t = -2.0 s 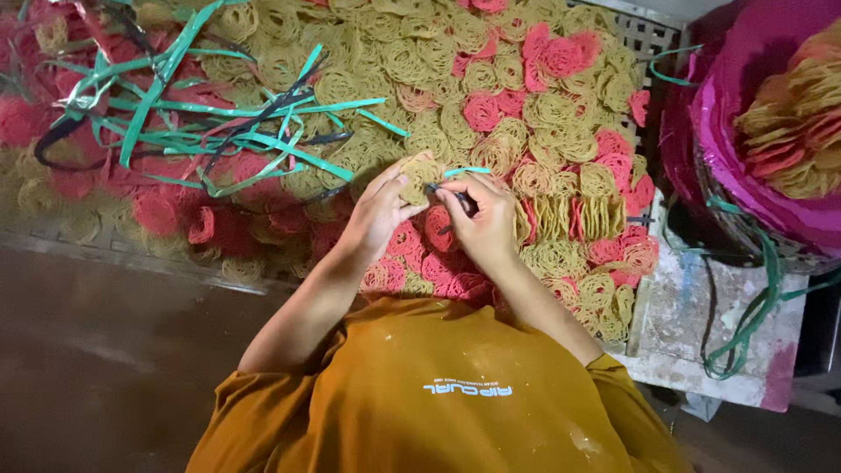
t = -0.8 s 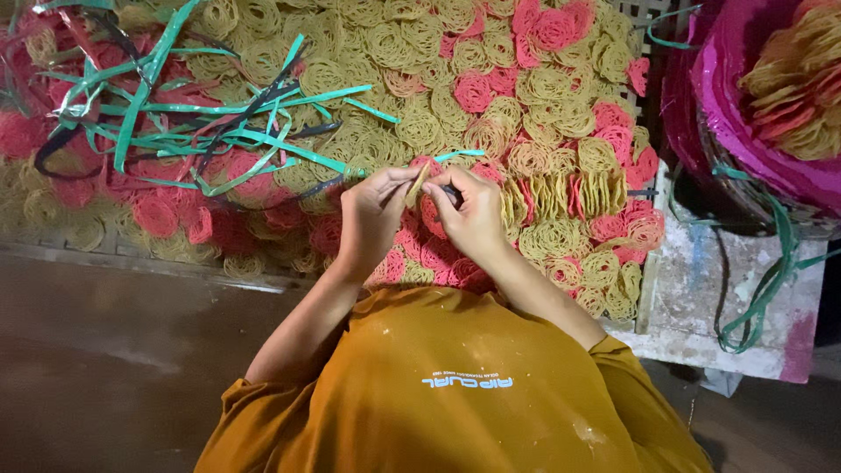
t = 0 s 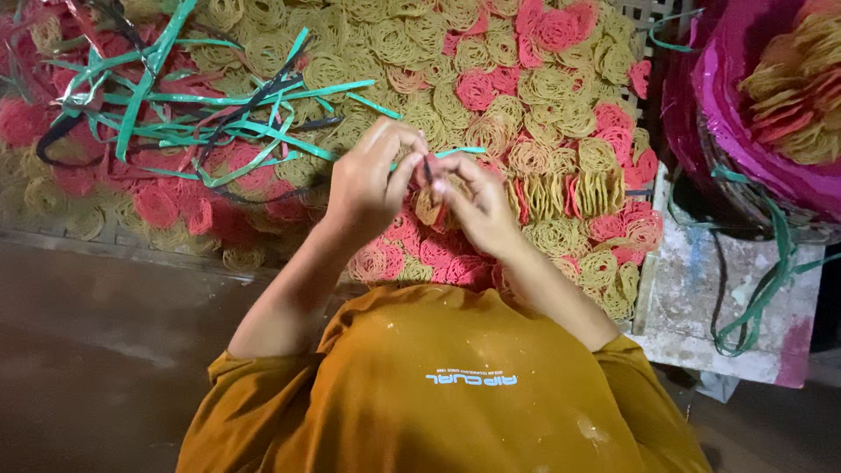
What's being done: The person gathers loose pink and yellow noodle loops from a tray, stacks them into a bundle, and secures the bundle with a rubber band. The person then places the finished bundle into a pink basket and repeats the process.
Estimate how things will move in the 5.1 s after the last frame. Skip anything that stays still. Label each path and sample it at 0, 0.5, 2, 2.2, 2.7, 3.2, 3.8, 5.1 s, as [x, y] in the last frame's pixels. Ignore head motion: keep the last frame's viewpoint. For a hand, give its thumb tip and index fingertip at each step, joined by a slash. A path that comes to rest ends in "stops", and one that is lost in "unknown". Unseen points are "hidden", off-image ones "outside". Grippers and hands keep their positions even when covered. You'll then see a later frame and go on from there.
bundle of noodle loops on a dark string: [545, 196] [538, 186] [527, 198] [528, 197] [529, 201] [530, 200] [538, 194] [531, 199]
yellow noodle loop: hidden hidden [386, 174] [388, 179] [393, 190] [416, 209] hidden hidden
left hand: [413, 158]/[412, 152] [369, 185]/[367, 146] [372, 189]/[381, 159] [376, 190]/[387, 161] [369, 201]/[391, 173] [404, 190]/[409, 180] [377, 166]/[379, 129] [382, 181]/[395, 174]
right hand: [442, 188]/[438, 170] [427, 192]/[417, 179] [408, 181]/[415, 200] [414, 177]/[414, 197] [405, 188]/[408, 200] [433, 193]/[420, 178] [435, 185]/[427, 179] [434, 172]/[430, 164]

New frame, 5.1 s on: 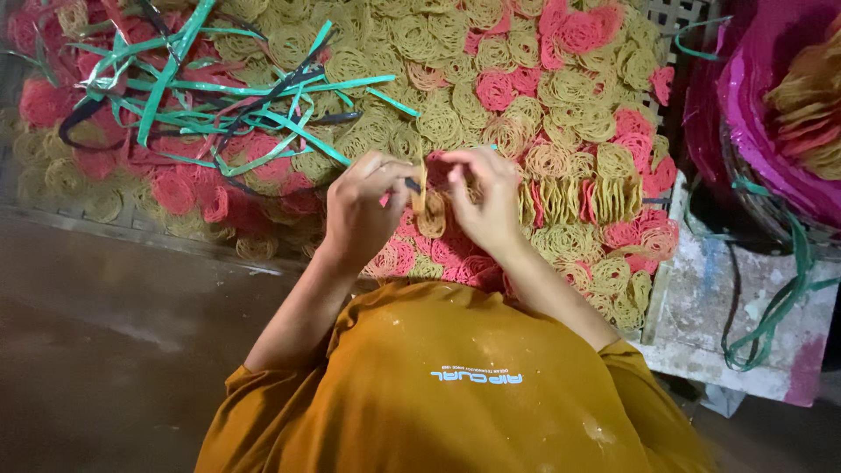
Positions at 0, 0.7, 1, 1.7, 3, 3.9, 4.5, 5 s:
yellow noodle loop: hidden [395, 134] [395, 142] [429, 173] hidden hidden hidden hidden
yellow noodle loop: hidden hidden hidden hidden [407, 152] [431, 204] hidden hidden
left hand: [398, 177]/[412, 170] [408, 157]/[395, 136] [376, 136]/[391, 123] [406, 178]/[419, 163] [395, 141]/[414, 133] [421, 181]/[432, 169] [425, 225]/[405, 195] [393, 238]/[413, 225]
right hand: [451, 170]/[447, 162] [450, 176]/[443, 170] [442, 171]/[443, 169] [440, 180]/[434, 173] [439, 175]/[444, 173] [440, 185]/[440, 179] [446, 180]/[436, 185] [433, 189]/[427, 197]

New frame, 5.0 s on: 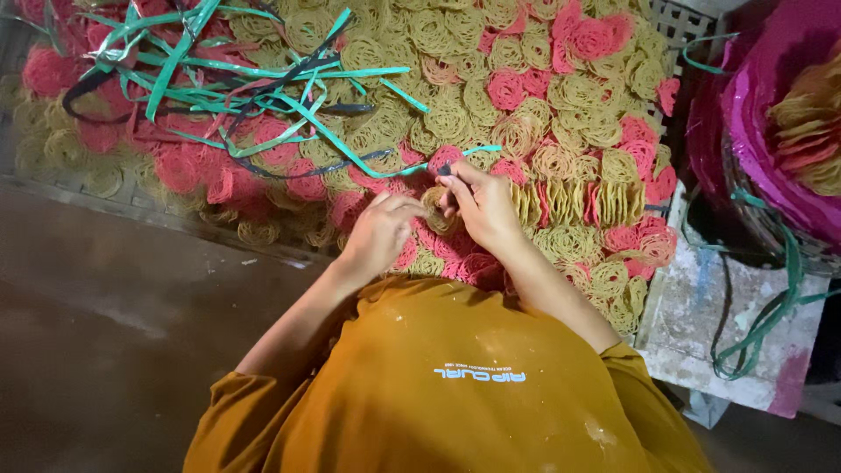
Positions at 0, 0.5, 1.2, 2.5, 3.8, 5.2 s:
yellow noodle loop: hidden hidden [422, 150] [434, 178] hidden hidden
left hand: [405, 223]/[425, 211] [432, 148]/[406, 122] [420, 163]/[424, 142] [425, 177]/[434, 167] [398, 98]/[407, 78] [433, 158]/[446, 153]
right hand: [448, 177]/[440, 185] [458, 181]/[449, 169] [451, 162]/[452, 156] [442, 178]/[455, 175] [474, 169]/[466, 166] [468, 159]/[463, 142]

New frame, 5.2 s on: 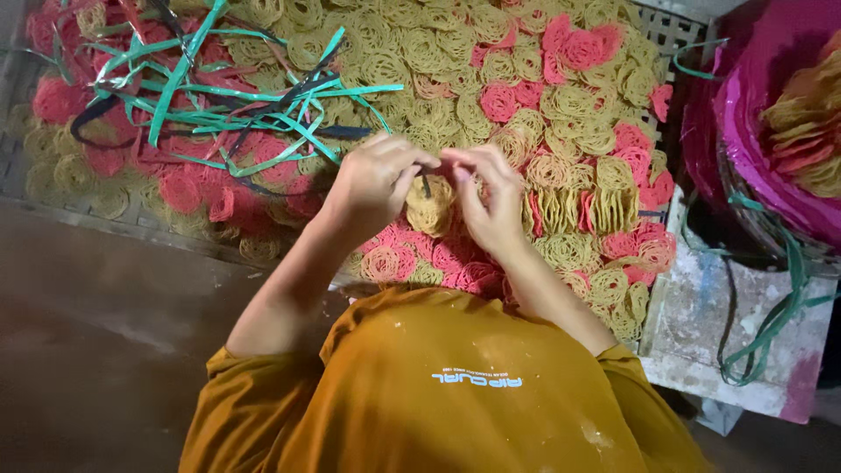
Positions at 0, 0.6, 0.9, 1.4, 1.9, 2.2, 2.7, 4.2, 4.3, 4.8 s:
bundle of noodle loops on a dark string: [544, 212] [540, 204] [542, 206] [543, 209] [535, 210] [534, 210] [530, 210] [526, 214] [523, 216] [516, 230]
yellow noodle loop: hidden hidden hidden [390, 130] [413, 155] [419, 162] [419, 172] hidden hidden hidden
pink noodle loop: hidden hidden hidden hidden hidden hidden hidden [344, 220] [350, 209] [388, 197]
left hand: [417, 170]/[430, 164] [386, 140]/[387, 123] [376, 146]/[377, 129] [384, 130]/[386, 117] [403, 165]/[412, 141] [407, 176]/[420, 149] [404, 178]/[412, 162] [355, 231]/[331, 211] [352, 212]/[337, 202] [372, 198]/[383, 175]
right hand: [454, 170]/[447, 153] [456, 176]/[450, 180] [458, 178]/[454, 181] [445, 182]/[444, 182] [430, 174]/[431, 180] [436, 173]/[432, 181] [425, 176]/[423, 179] [452, 177]/[445, 177] [438, 188]/[433, 188] [409, 213]/[413, 208]

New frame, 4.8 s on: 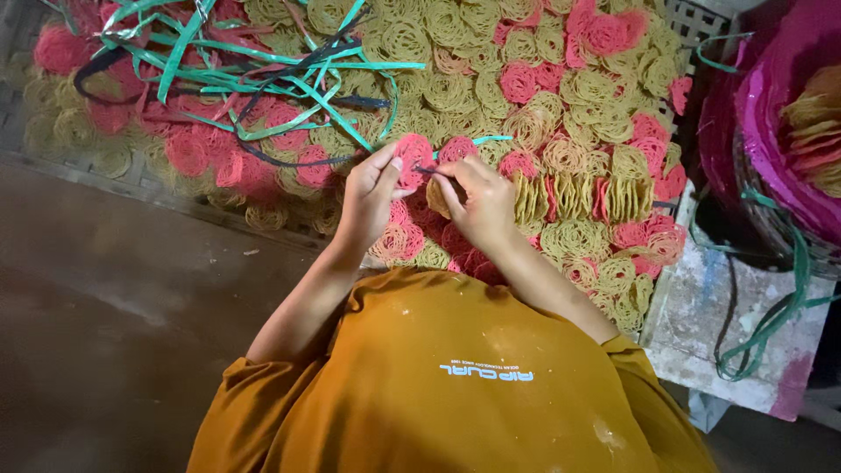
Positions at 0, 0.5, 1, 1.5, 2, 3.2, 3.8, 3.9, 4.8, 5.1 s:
pink noodle loop: [411, 160] [423, 169] [422, 180] [430, 188] [420, 201] [442, 200] hidden hidden hidden hidden
pink noodle loop: hidden hidden hidden hidden hidden hidden [399, 157] [406, 162] [422, 176] [424, 183]
left hand: [396, 159]/[408, 138] [400, 181]/[420, 146] [418, 174]/[425, 164] [419, 186]/[429, 172] [412, 191]/[415, 185] [376, 207]/[376, 172] [385, 161]/[391, 143] [396, 164]/[400, 146] [413, 192]/[420, 164] [413, 183]/[425, 170]
right hand: [436, 175]/[441, 170] [432, 180]/[441, 177] [429, 182]/[437, 166] [439, 190]/[441, 181] [436, 200]/[435, 189] [450, 184]/[447, 181] [424, 182]/[428, 183] [426, 179]/[431, 181] [427, 182]/[438, 182] [428, 185]/[443, 190]

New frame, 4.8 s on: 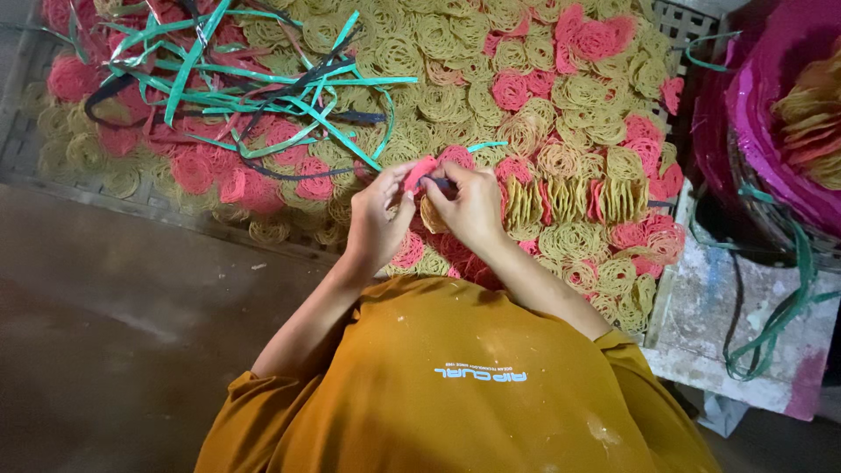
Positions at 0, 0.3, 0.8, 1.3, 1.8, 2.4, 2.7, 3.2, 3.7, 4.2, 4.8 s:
bundle of noodle loops on a dark string: [539, 201] [540, 202] [541, 202] [540, 212] [525, 208] [542, 185] [532, 178] [533, 179] [559, 181] [558, 195] [568, 190]
pink noodle loop: [419, 175] [421, 182] [424, 197] hidden hidden hidden hidden hidden hidden hidden hidden
left hand: [410, 191]/[416, 162] [410, 183]/[421, 169] [406, 182]/[413, 182] [422, 209]/[428, 198] [383, 200]/[388, 213] [369, 145]/[389, 144] [382, 131]/[393, 123] [378, 125]/[387, 117] [511, 115]/[523, 117] [571, 156]/[582, 161] [582, 146]/[598, 136]
right hand: [424, 180]/[435, 181] [425, 184]/[440, 188] [442, 185]/[437, 162] [440, 203]/[433, 195] [669, 235]/[667, 210] [716, 197]/[718, 201] [681, 190]/[692, 180] [690, 185]/[698, 179] [663, 151]/[668, 147] [611, 145]/[612, 144] [636, 138]/[635, 130]

